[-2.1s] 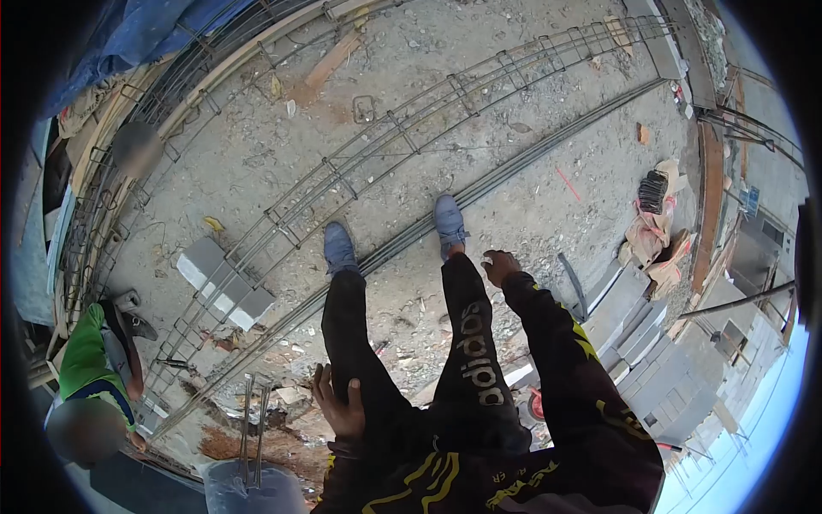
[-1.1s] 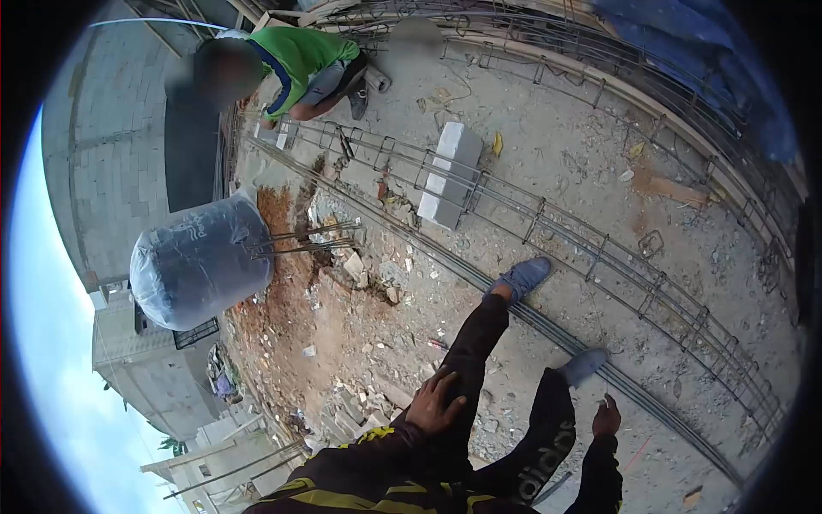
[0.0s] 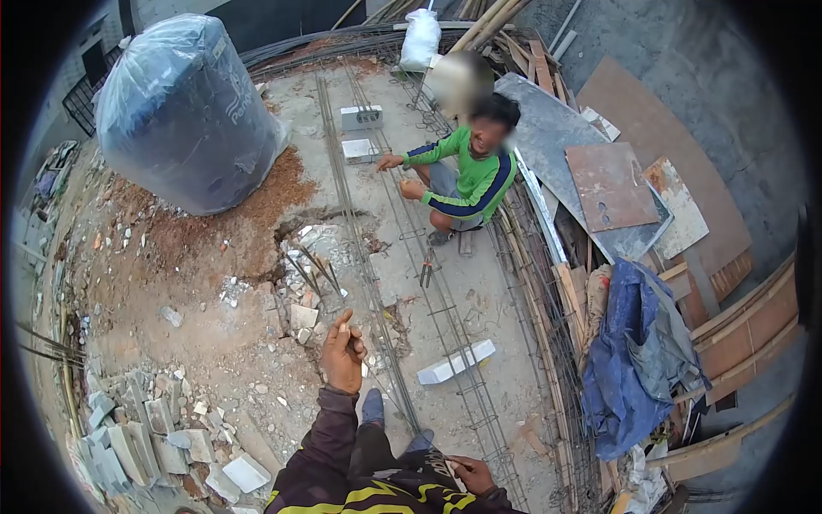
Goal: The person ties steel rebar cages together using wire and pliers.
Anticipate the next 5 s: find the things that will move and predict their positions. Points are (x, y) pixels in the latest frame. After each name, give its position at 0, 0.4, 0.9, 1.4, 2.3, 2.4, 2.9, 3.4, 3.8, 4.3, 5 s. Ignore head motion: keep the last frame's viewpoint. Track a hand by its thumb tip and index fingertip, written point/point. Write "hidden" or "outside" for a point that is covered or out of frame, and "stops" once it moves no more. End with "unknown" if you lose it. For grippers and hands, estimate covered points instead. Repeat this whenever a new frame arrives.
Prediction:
thin steel tie wire: (401, 418) (415, 403) (491, 419) (490, 420) (421, 303) (417, 299) (270, 330) (334, 351) (361, 322) (335, 240) (376, 152)
left hand: (345, 325)/(350, 311) (344, 336)/(354, 309) (387, 360)/(409, 367) (397, 441)/(410, 440) (327, 347)/(339, 360) (318, 335)/(329, 347) (215, 282)/(224, 276) (303, 333)/(303, 345) (331, 330)/(339, 344) (311, 219)/(323, 219) (359, 138)/(366, 141)
right hand: (452, 464)/(448, 458) (478, 450)/(472, 444) (550, 429)/(547, 425) (560, 392)/(559, 386) (515, 291)/(514, 284) (505, 290)/(502, 281) (343, 379)/(333, 367) (368, 343)/(362, 337) (397, 318)/(394, 313) (353, 251)/(349, 246) (390, 153)/(384, 153)

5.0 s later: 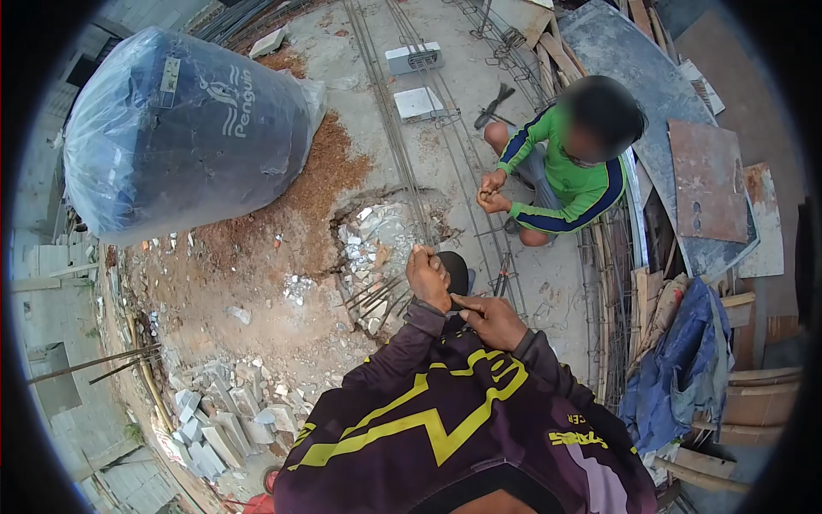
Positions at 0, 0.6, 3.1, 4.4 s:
thin steel tie wire: (446, 293) (493, 223) hidden (482, 173)
left hand: (417, 246)/(429, 253) (486, 174)/(493, 186) (460, 151)/(457, 156) (493, 144)/(497, 148)
right hand: (466, 314)/(458, 298) (500, 255)/(497, 236) (395, 168)/(389, 170) (461, 212)/(466, 210)

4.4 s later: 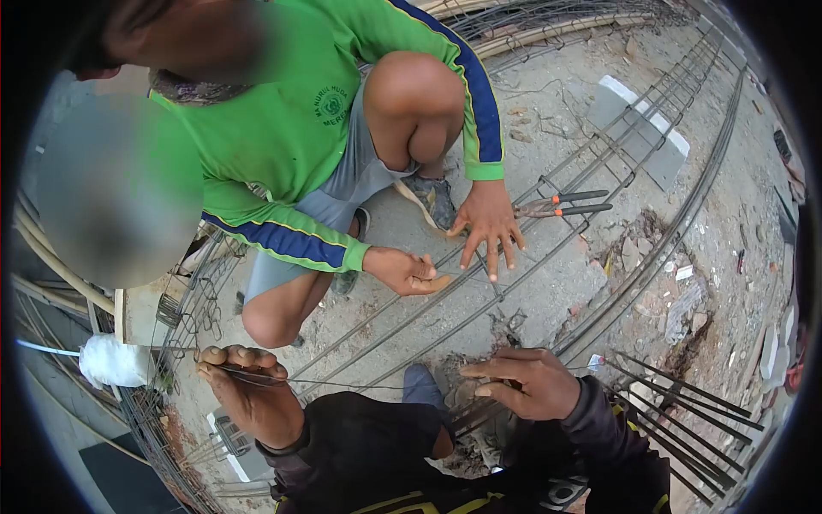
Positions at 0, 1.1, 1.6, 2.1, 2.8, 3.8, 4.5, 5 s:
thin steel tie wire: (327, 383) (362, 324) (489, 327) (550, 279) (576, 258) (625, 288) (630, 297) (621, 290)
left hand: (209, 376)/(222, 355) (296, 306)/(352, 286) (457, 333)/(494, 292) (542, 299)/(555, 230) (575, 303)/(565, 249) (609, 319)/(607, 278) (613, 318)/(603, 289) (610, 304)/(609, 300)
right hand: (484, 391)/(470, 374) (422, 355)/(394, 316) (509, 353)/(496, 310) (560, 309)/(542, 280) (582, 296)/(576, 267) (627, 317)/(625, 282) (647, 314)/(650, 309) (639, 298)/(631, 280)

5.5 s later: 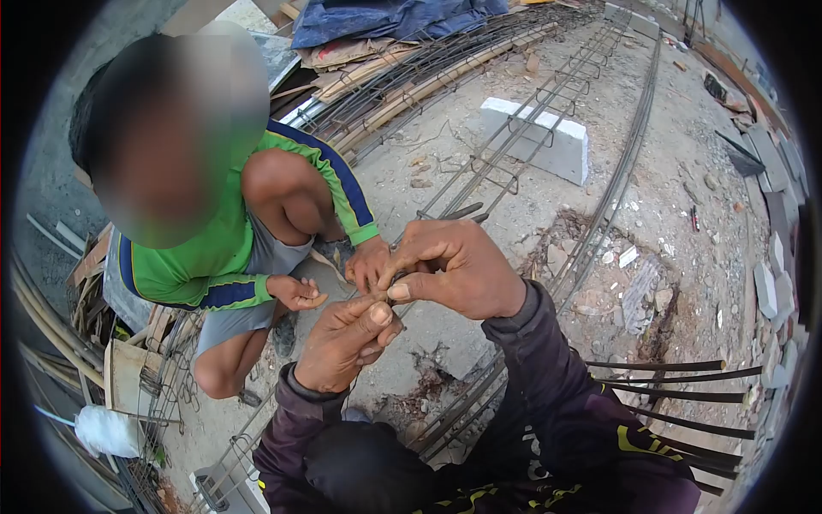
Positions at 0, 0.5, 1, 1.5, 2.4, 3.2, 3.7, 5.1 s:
thin steel tie wire: (389, 290) (386, 286) (365, 271) (372, 268) (368, 342) (341, 328) (377, 301) (396, 334)
left hand: (379, 304)/(404, 312) (358, 292)/(388, 271) (347, 285)/(387, 287) (369, 305)/(380, 272) (358, 358)/(353, 349) (334, 337)/(335, 330) (369, 335)/(371, 301) (393, 322)/(392, 297)
right hand: (400, 290)/(388, 281) (411, 278)/(403, 263) (394, 274)/(372, 241) (406, 274)/(397, 263) (387, 340)/(377, 336) (348, 329)/(352, 330) (396, 255)/(382, 284) (404, 261)/(388, 280)

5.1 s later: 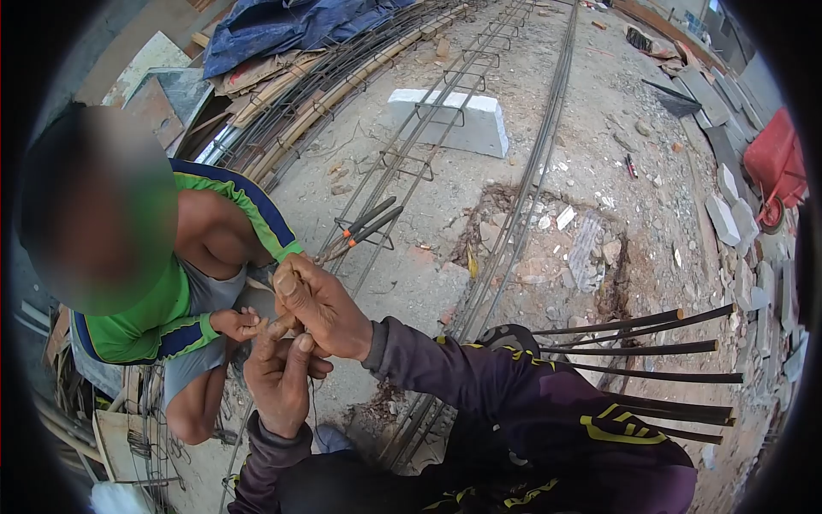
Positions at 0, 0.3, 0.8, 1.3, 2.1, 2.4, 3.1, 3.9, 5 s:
thin steel tie wire: (304, 350) (304, 357) (288, 339) (294, 341) (321, 390) (322, 390) (286, 322) (281, 312) (305, 328)
left hand: (303, 338)/(299, 313) (292, 331)/(290, 318) (271, 318)/(295, 294) (276, 331)/(292, 299) (277, 336)/(266, 308) (279, 341)/(270, 310) (278, 339)/(285, 329) (287, 334)/(280, 302) (309, 373)/(318, 348)
right hand: (284, 279)/(284, 300) (270, 282)/(278, 288) (276, 268)/(270, 292) (271, 292)/(272, 304) (251, 319)/(269, 325) (247, 319)/(262, 325) (239, 322)/(271, 331) (249, 328)/(261, 335) (280, 262)/(301, 285)

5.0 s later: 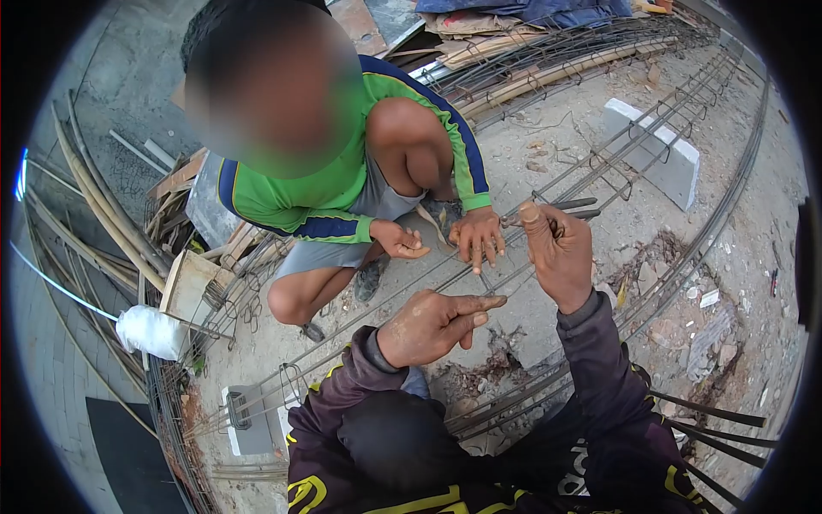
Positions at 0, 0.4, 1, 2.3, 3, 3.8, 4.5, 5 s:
thin steel tie wire: (509, 276) (506, 284) (463, 309) (426, 333) (541, 316) (476, 292) (471, 271) (454, 289)
left hand: (485, 319)/(502, 300) (481, 330)/(502, 312) (447, 338)/(442, 332) (373, 352)/(370, 337) (468, 353)/(476, 335) (461, 278)/(438, 276) (431, 253)/(436, 252) (425, 241)/(436, 244)
right hand: (528, 207)/(525, 237) (528, 214)/(517, 245) (459, 301)/(484, 293) (466, 334)/(472, 333) (630, 210)/(612, 249) (494, 301)/(492, 307) (488, 299)/(500, 306) (462, 317)/(478, 333)

